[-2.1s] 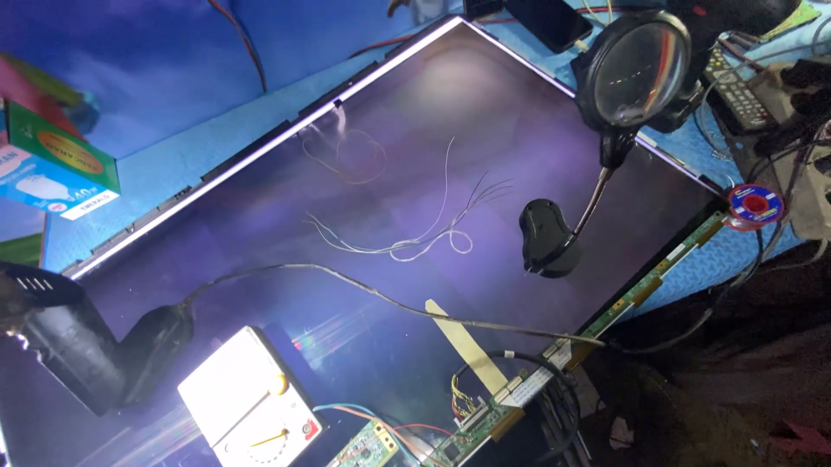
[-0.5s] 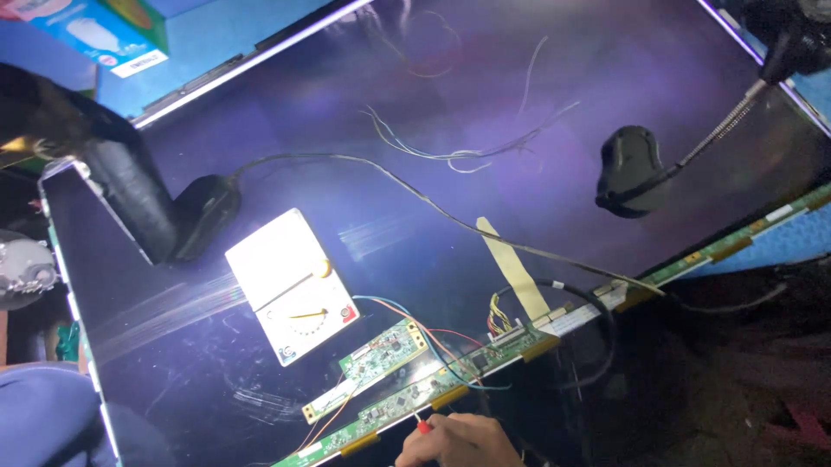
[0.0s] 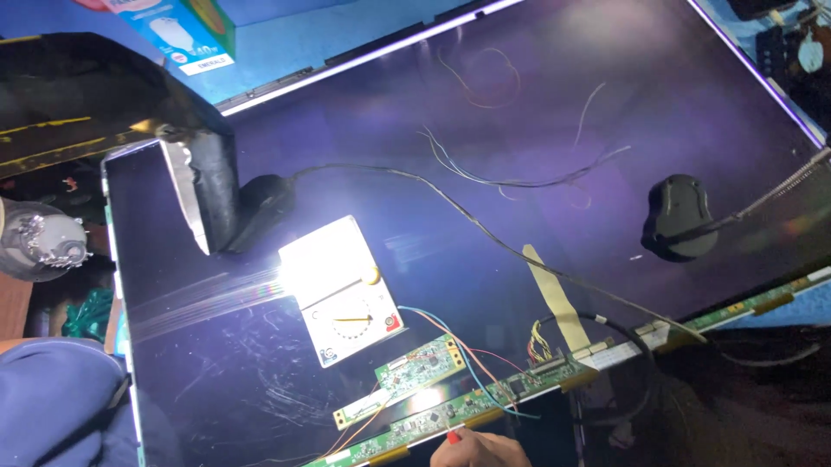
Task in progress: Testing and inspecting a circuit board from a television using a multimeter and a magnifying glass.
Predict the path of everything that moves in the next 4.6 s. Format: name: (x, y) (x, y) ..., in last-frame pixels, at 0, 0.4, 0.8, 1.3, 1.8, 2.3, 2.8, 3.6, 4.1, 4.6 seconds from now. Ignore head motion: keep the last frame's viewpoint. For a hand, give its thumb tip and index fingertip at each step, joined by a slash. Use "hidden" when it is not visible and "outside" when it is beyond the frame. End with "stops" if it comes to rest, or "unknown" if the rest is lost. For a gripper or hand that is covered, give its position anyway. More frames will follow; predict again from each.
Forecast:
red and grey multimeter probe: (456, 435) (453, 430) outside outside outside outside outside outside outside outside

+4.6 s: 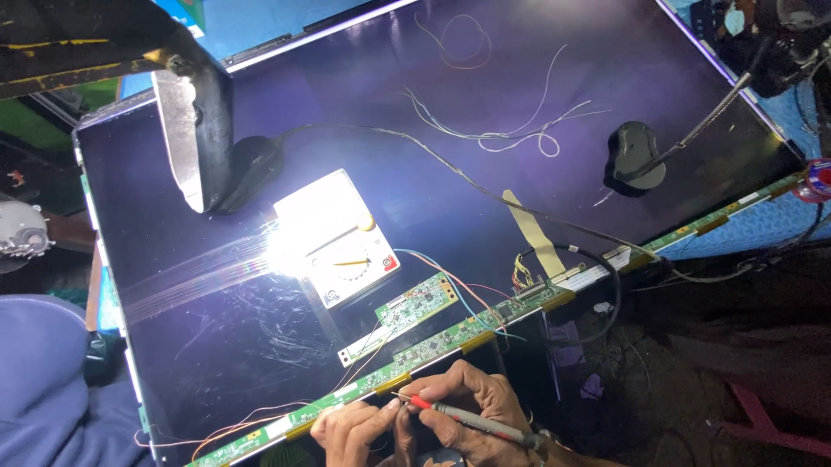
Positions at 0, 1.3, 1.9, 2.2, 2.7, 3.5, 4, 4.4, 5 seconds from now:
red and grey multimeter probe: (470, 419) (515, 425) (522, 422) (514, 409) (508, 405) (494, 408) stops
thin pinkish test wire: (247, 425) (258, 424) (268, 422) (267, 418) stops
left hand: (403, 408)/(397, 405) (409, 423)/(401, 422) (432, 402)/(425, 405) (427, 398)/(425, 401) stops
right hand: (423, 411)/(422, 399) (462, 405)/(463, 379) (474, 398)/(476, 381) (468, 387)/(473, 366) (460, 383)/(462, 365) (445, 380)/(446, 369) stops

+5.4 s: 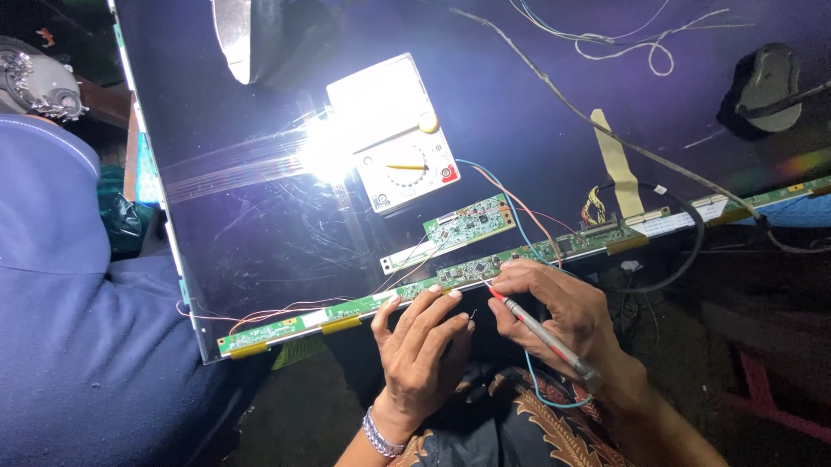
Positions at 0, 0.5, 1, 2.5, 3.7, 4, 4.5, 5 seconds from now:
red and grey multimeter probe: (541, 333) (541, 332) (544, 334) (559, 333) (554, 332) (551, 330) stops
left hand: (467, 324)/(465, 324) (473, 319)/(472, 321) (471, 314)/(469, 316) (476, 319)/(475, 322) (481, 322)/(481, 321) stops
right hand: (490, 302)/(495, 290) (492, 298)/(498, 289) (492, 299)/(498, 291) (510, 299)/(518, 294) (507, 305)/(515, 300) (503, 305)/(511, 297) stops

